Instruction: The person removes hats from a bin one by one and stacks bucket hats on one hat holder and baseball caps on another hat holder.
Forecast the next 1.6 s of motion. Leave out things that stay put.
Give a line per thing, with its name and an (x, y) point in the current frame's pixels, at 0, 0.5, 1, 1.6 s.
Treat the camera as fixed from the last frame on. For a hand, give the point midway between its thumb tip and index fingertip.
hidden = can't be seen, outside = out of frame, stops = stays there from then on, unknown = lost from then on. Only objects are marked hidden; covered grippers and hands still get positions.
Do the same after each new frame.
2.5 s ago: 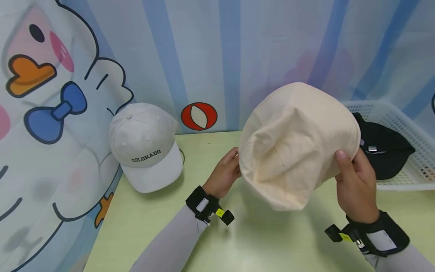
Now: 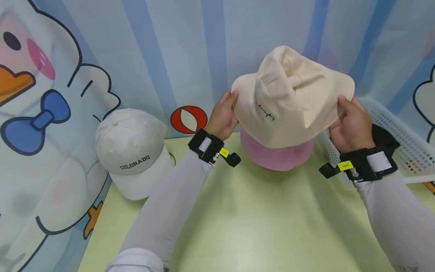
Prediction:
cream bucket hat: (291, 98) (290, 97) (286, 105) (285, 109)
left hand: (238, 92) (239, 90) (241, 98) (241, 106)

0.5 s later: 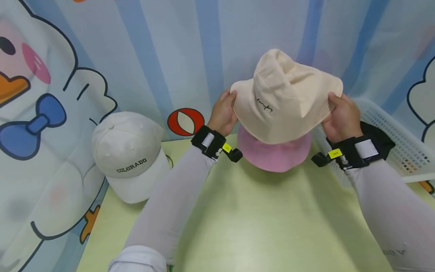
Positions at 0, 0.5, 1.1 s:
cream bucket hat: (285, 98) (282, 106) (281, 110)
left hand: (236, 92) (237, 100) (238, 108)

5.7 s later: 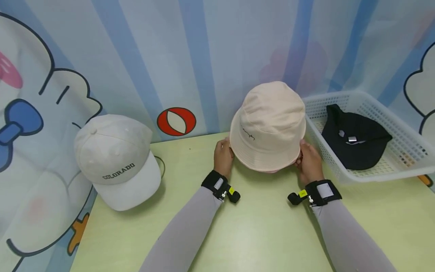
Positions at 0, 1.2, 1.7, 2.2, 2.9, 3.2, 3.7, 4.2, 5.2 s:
black baseball cap with white R: (355, 138) (355, 138) (355, 138) (355, 138) (355, 138) (355, 138) (351, 136) (352, 136) (336, 129)
left hand: (227, 139) (214, 164) (213, 169) stops
right hand: (293, 142) (297, 153) (304, 147) (323, 123) (322, 113) (318, 116) (319, 128) (318, 132) unknown

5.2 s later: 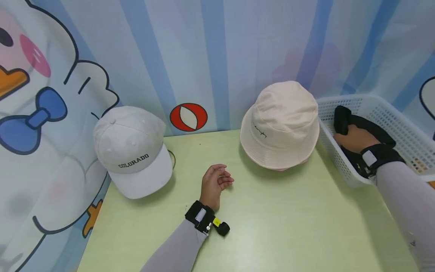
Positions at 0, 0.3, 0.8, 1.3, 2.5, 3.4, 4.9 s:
black baseball cap with white R: (352, 129) (347, 127) (352, 121) (358, 116) (371, 92) (393, 74) hidden
left hand: (224, 165) (224, 165) (225, 164) (223, 160) (221, 155) (221, 156) (224, 156)

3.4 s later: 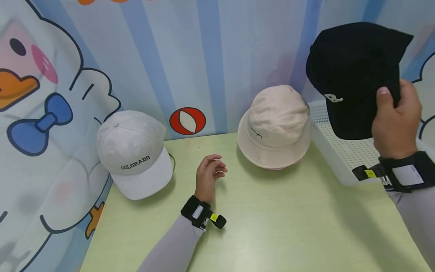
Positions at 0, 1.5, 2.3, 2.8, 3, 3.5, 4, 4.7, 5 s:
black baseball cap with white R: (355, 76) (311, 96) (267, 126) (247, 140) (243, 142) (235, 140) (224, 137) (216, 127) (206, 117)
left hand: (219, 157) (222, 157) (223, 155) (222, 160) (221, 159) (212, 157) (202, 154) (193, 145) (183, 136)
right hand: (371, 87) (331, 110) (288, 132) (267, 141) (263, 143) (253, 146) (242, 155) (235, 146) (228, 137)

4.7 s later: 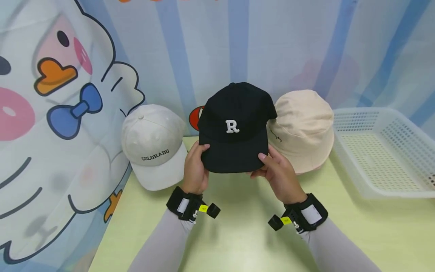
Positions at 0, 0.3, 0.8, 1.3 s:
black baseball cap with white R: (235, 127) (227, 117) (211, 97) (189, 86)
left hand: (211, 143) (203, 133) (189, 117) (166, 108)
right hand: (253, 147) (247, 138) (239, 117) (215, 109)

